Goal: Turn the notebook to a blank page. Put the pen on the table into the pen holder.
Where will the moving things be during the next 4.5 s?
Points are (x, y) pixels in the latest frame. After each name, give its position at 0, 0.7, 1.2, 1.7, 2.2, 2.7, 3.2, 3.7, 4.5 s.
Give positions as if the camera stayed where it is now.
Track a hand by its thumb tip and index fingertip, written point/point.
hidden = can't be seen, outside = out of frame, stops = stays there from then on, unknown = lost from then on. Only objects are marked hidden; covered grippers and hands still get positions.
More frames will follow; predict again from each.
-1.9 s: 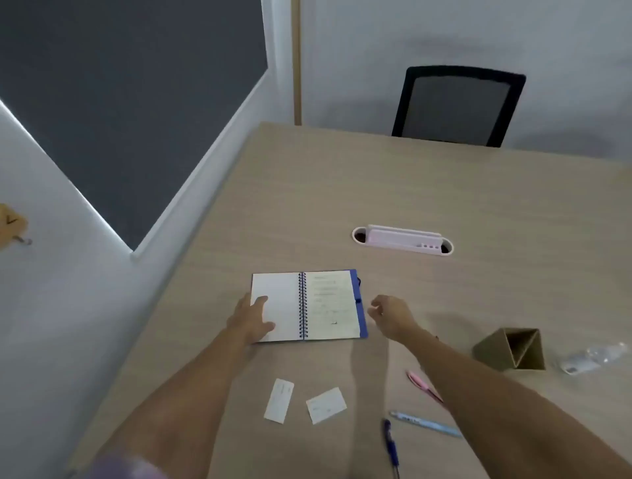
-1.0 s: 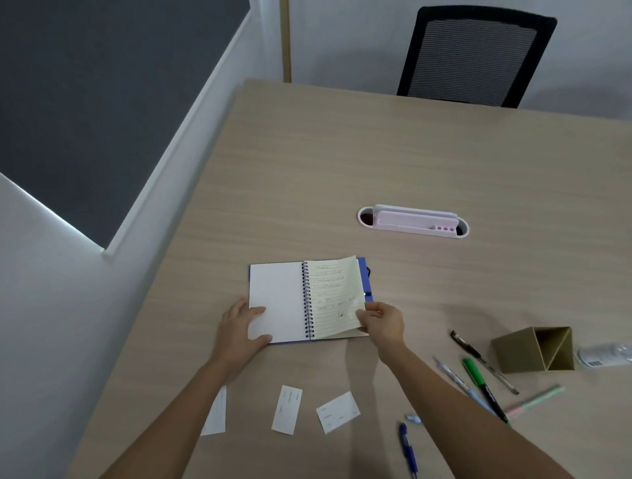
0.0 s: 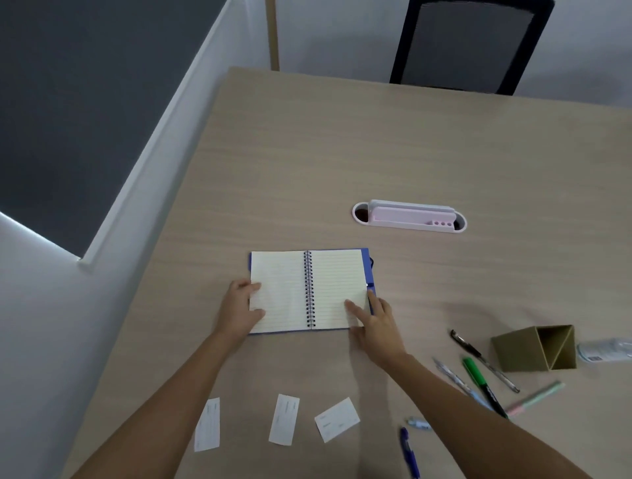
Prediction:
blue spiral notebook: (310, 290) (316, 254) stops
dark blue ballpoint pen: (410, 456) (410, 456) outside (607, 358) outside stops
green-capped marker: (483, 386) (491, 386) (496, 385) outside outside stops
pink pen: (443, 390) (443, 390) (443, 390) (443, 390) (443, 390) (455, 396) (597, 349) (623, 371) outside
pastel green and pink pen: (535, 398) (535, 398) (535, 398) (535, 398) (535, 398) (583, 410) outside outside outside
light blue pen: (419, 424) (419, 424) (419, 424) (419, 424) (419, 424) (419, 424) (419, 424) (419, 424) (545, 309)
clear and blue pen: (461, 384) (461, 384) (461, 384) (461, 384) (461, 384) (461, 384) (461, 384) (461, 384) outside
left hand: (261, 314)/(258, 287) (273, 282)/(269, 254) (424, 459)/(411, 441) (560, 330)/(575, 337) (562, 345)/(549, 311) (442, 392)/(441, 392) (588, 335)/(584, 334) (461, 425)/(453, 397) (550, 314)/(537, 311)
right hand: (354, 324)/(349, 300) (371, 292)/(375, 264) (492, 385)/(486, 369) outside (614, 369)/(614, 349) (538, 409)/(521, 392) outside (579, 381)/(573, 383) outside

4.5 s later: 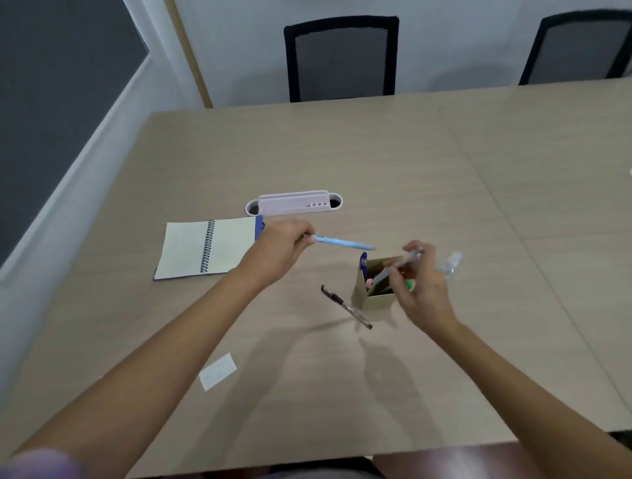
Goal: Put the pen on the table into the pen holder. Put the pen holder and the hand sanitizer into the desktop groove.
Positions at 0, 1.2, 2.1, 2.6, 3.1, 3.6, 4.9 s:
dark blue ballpoint pen: (363, 264) (363, 264) (363, 264) (349, 267) (285, 217) (271, 179) (276, 186)
green-capped marker: (408, 285) (408, 285) (408, 285) (387, 291) (312, 234) (294, 196) (304, 205)
pink pen: (370, 283) (370, 283) (370, 283) (355, 287) (284, 229) (270, 189) (276, 199)
pastel green and pink pen: (405, 276) (405, 276) (405, 276) (391, 281) (313, 224) (294, 184) (303, 195)
light blue pen: (342, 242) (368, 266) (348, 270) (343, 270) (294, 233) (282, 194) (280, 193)
clear and blue pen: (394, 268) (387, 273) (387, 273) (375, 274) (310, 226) (295, 191) (301, 198)
black gel pen: (347, 307) (347, 307) (323, 251) (341, 279) hidden hidden (273, 198)
olive pen holder: (379, 284) (376, 287) (360, 287) (354, 288) (308, 248) (295, 211) (294, 213)
clear hand sanitizer bottle: (449, 267) (449, 267) (449, 267) (449, 267) (449, 267) (449, 267) (351, 227)
left hand: (312, 237)/(310, 239) (357, 262)/(363, 243) (308, 253)/(306, 251) (332, 260)/(333, 262) (282, 243)/(299, 244) (271, 203)/(286, 202) (314, 275)/(307, 259)
right hand: (394, 268)/(402, 254) (397, 272)/(390, 266) (383, 291)/(375, 276) (380, 289)/(368, 283) (323, 247)/(316, 246) (310, 212)/(302, 212) (341, 244)/(348, 237)

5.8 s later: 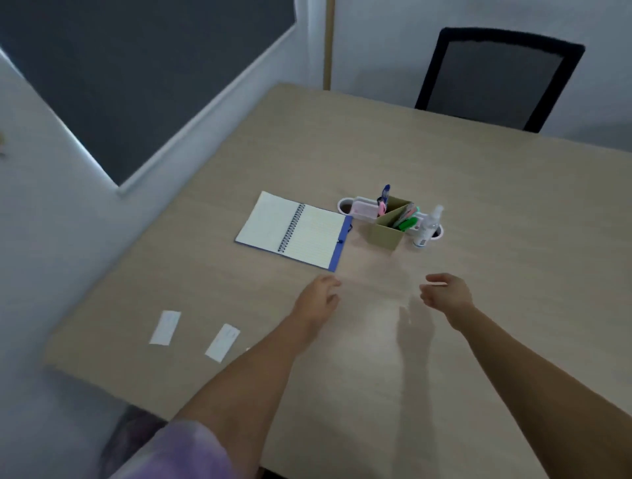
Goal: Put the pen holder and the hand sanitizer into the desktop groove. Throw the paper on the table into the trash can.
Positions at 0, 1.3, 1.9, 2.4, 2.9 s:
white paper slip: (165, 328) (153, 341) (68, 455) outside outside
white paper slip: (222, 343) (219, 345) (198, 353) (116, 470) (146, 470)
white paper slip: hidden (218, 346) (197, 351) (116, 467) (146, 470)
left hand: (335, 297)/(338, 287) (147, 339)/(143, 330) (59, 462)/(57, 448) outside outside
right hand: (420, 292)/(425, 285) (216, 354)/(229, 346) (208, 352)/(202, 347) (117, 465)/(117, 462) (153, 459)/(158, 457)

